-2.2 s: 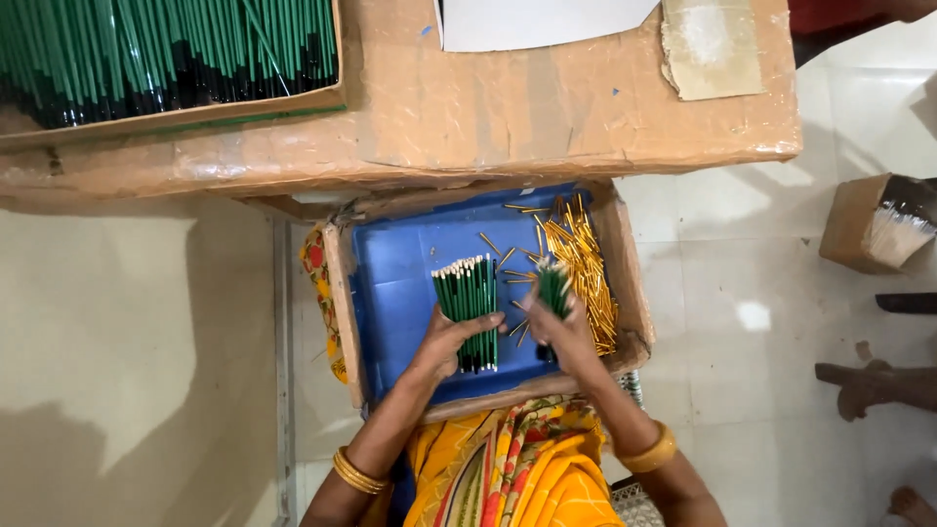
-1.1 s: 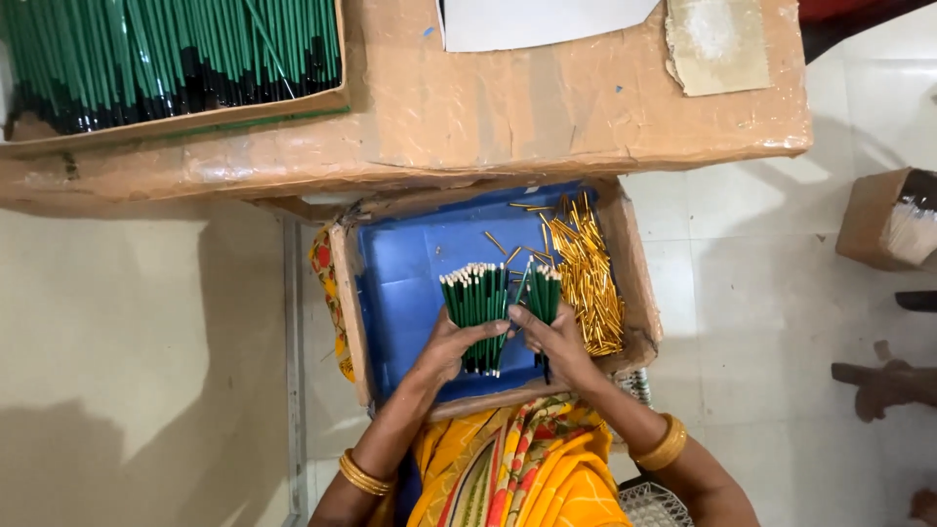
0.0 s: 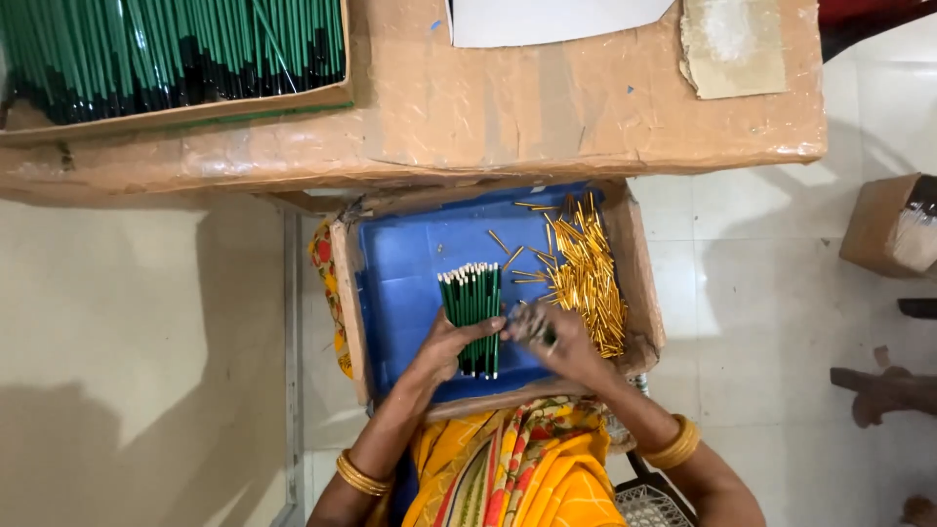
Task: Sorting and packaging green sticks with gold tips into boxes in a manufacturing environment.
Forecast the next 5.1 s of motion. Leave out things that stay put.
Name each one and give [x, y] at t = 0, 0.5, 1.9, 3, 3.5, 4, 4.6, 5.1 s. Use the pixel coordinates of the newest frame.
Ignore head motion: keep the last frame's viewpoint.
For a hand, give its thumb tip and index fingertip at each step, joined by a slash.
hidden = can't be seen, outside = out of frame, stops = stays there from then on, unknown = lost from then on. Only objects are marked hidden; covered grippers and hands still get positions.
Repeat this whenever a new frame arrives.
bundle of green sticks: [533, 328] [544, 318] [520, 373] [534, 314] [521, 316] stops
left hand: [499, 322]/[496, 305] [499, 325]/[496, 312] [499, 316]/[497, 307] [496, 343]/[492, 315] [494, 350]/[492, 324] [492, 346]/[494, 328] [497, 344]/[496, 318] [494, 347]/[499, 327]
right hand: [517, 335]/[517, 323] [518, 324]/[528, 319] [509, 376]/[501, 339] [511, 311]/[513, 299] [497, 333]/[501, 315] [503, 328]/[502, 310] [495, 331]/[497, 312] [499, 332]/[504, 308]

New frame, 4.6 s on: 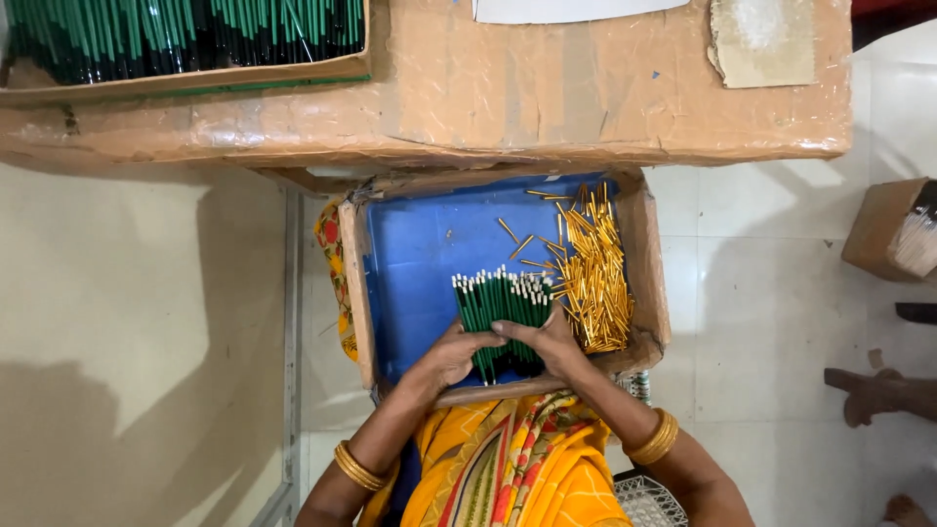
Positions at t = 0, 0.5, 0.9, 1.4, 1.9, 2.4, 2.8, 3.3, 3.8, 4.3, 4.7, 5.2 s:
bundle of green sticks: [523, 313] [524, 310] [523, 305] [548, 305] [507, 365] [565, 302] [530, 305] [541, 299] [498, 368] [481, 310] [566, 246] [657, 36]
left hand: [500, 339]/[500, 314] [496, 342]/[502, 322] [498, 341]/[503, 300] [495, 339]/[511, 309] [490, 335]/[503, 316] [491, 328]/[519, 297] [494, 338]/[503, 316] [497, 339]/[514, 305] [495, 330]/[513, 313] [460, 292]/[485, 286] [582, 317]/[544, 223] [708, 90]/outside
right hand: [499, 327]/[502, 308] [503, 328]/[509, 304] [505, 328]/[504, 306] [528, 339]/[527, 307] [517, 353]/[502, 330] [535, 316]/[537, 305] [510, 325]/[508, 302] [521, 326]/[521, 297] [505, 371]/[495, 329] [477, 333]/[489, 287] [526, 278]/[532, 238] [580, 94]/[593, 19]

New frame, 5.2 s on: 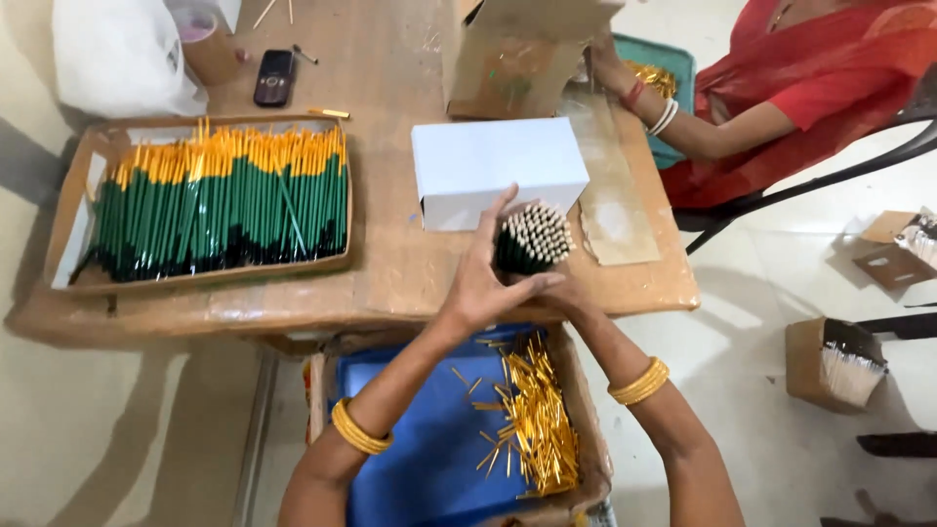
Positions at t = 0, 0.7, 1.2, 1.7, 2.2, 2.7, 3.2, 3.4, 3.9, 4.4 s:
bundle of green sticks: [530, 243] [519, 249] [534, 355] [552, 273] [558, 264] [574, 184] [496, 140] [489, 141] [490, 149] [532, 129]
white cardboard box: [495, 168] [495, 168] [495, 168] [495, 168] [495, 178] [438, 97] [277, 100] [272, 109] [288, 115] [429, 105]
left hand: [549, 280]/[510, 186] [547, 252]/[515, 182] [546, 341]/[565, 307] [469, 232]/[425, 152] [447, 227]/[416, 169] [330, 179]/[336, 136] [232, 183]/[256, 140] [253, 205]/[240, 182] [245, 192]/[275, 167] [316, 164]/[334, 138]
right hand: [499, 275]/[499, 230] [502, 306]/[504, 260] [518, 435]/[492, 427] [524, 260]/[539, 255] [533, 251]/[548, 252] [573, 146]/[590, 147] [482, 116]/[500, 114] [472, 119]/[490, 119] [469, 128]/[487, 129] [532, 96]/[546, 95]

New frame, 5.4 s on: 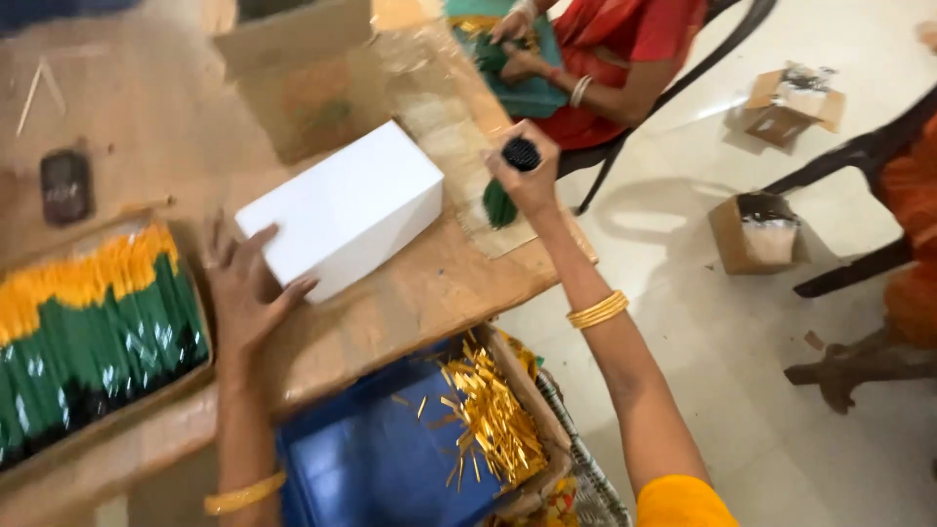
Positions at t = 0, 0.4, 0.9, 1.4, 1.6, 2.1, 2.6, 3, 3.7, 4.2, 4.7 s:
bundle of green sticks: [508, 181] [515, 183] [452, 124] [538, 183] [557, 220] [384, 504] [393, 505] [367, 491] [360, 494] [349, 505] [348, 502]
white cardboard box: [343, 209] [344, 234] stops
green stick with gold tip: hidden hidden hidden hidden hidden hidden hidden [336, 495] [332, 500] [271, 512] [209, 524]
left hand: [319, 277]/[271, 226] [508, 305]/[491, 258] [503, 304]/[485, 257] [502, 308]/[482, 262] [504, 316]/[487, 291] [404, 503]/[425, 483] [413, 521]/[412, 510] [396, 502]/[394, 495] [390, 507]/[397, 489] [375, 504]/[360, 488] [384, 504]/[381, 488]
right hand: [485, 150]/[503, 152] [506, 139]/[521, 140] [429, 79]/[448, 81] [534, 130]/[553, 137] [577, 172]/[594, 177] outside [415, 405]/[408, 392] [415, 394]/[415, 388] [430, 408]/[428, 412] [418, 408]/[409, 409] [404, 407]/[401, 406]

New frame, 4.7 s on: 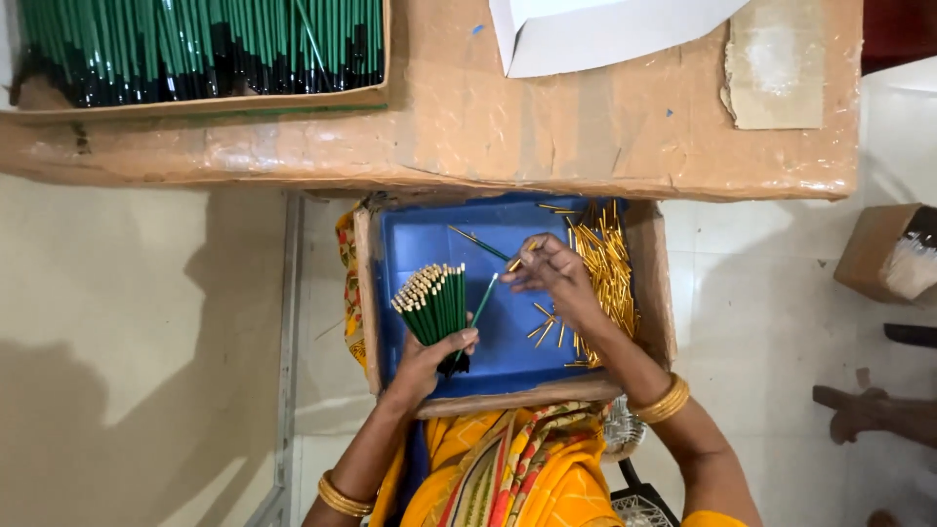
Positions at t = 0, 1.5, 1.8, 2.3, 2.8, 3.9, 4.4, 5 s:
bundle of green sticks: [435, 313] [428, 324] [426, 321] [437, 319] [423, 318] [436, 316] [415, 304] [443, 311]
green stick with gold tip: [482, 306] [479, 283] [479, 283] hidden hidden hidden hidden hidden
green stick with gold tip: hidden hidden hidden [494, 308] [432, 265] stops
green stick with gold tip: hidden hidden hidden hidden hidden [496, 364] [455, 360] [455, 360]
left hand: [472, 333]/[468, 317] [456, 347]/[446, 341] [457, 343]/[449, 343] [472, 344]/[470, 335] [447, 328]/[437, 311] [471, 340]/[472, 329] [444, 332]/[434, 331] [481, 330]/[480, 323]
right hand: [526, 256]/[522, 253] [544, 244]/[537, 229] [550, 217]/[547, 205] [532, 258]/[528, 263] [511, 304]/[500, 293] [520, 285]/[519, 290] [519, 312]/[506, 291] [554, 260]/[547, 262]

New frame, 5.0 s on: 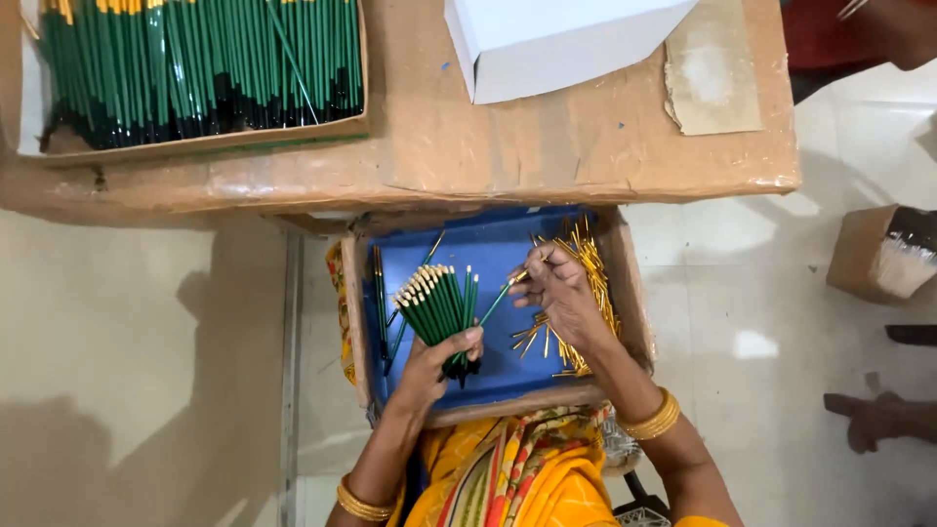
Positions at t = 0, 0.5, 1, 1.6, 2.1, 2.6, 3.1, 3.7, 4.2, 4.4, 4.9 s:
bundle of green sticks: [438, 315] [446, 334] [430, 347] [452, 316] [477, 326] [426, 339] [447, 322] [445, 320] [447, 326] [447, 322] [426, 328]
left hand: [474, 331]/[473, 325] [461, 346]/[451, 330] [450, 372]/[446, 368] [485, 336]/[484, 324] [491, 342]/[485, 329] [454, 358]/[443, 355] [482, 342]/[475, 332] [482, 340]/[471, 333] [481, 344]/[475, 335] [484, 337]/[474, 327] [454, 346]/[447, 350]
right hand: [536, 260]/[531, 263] [519, 286]/[515, 287] [532, 261]/[535, 244] [544, 267]/[542, 267] [531, 283]/[534, 288] [532, 237]/[533, 222] [527, 277]/[524, 281] [524, 279]/[522, 287] [521, 290]/[520, 295] [515, 293]/[517, 299] [551, 230]/[559, 232]

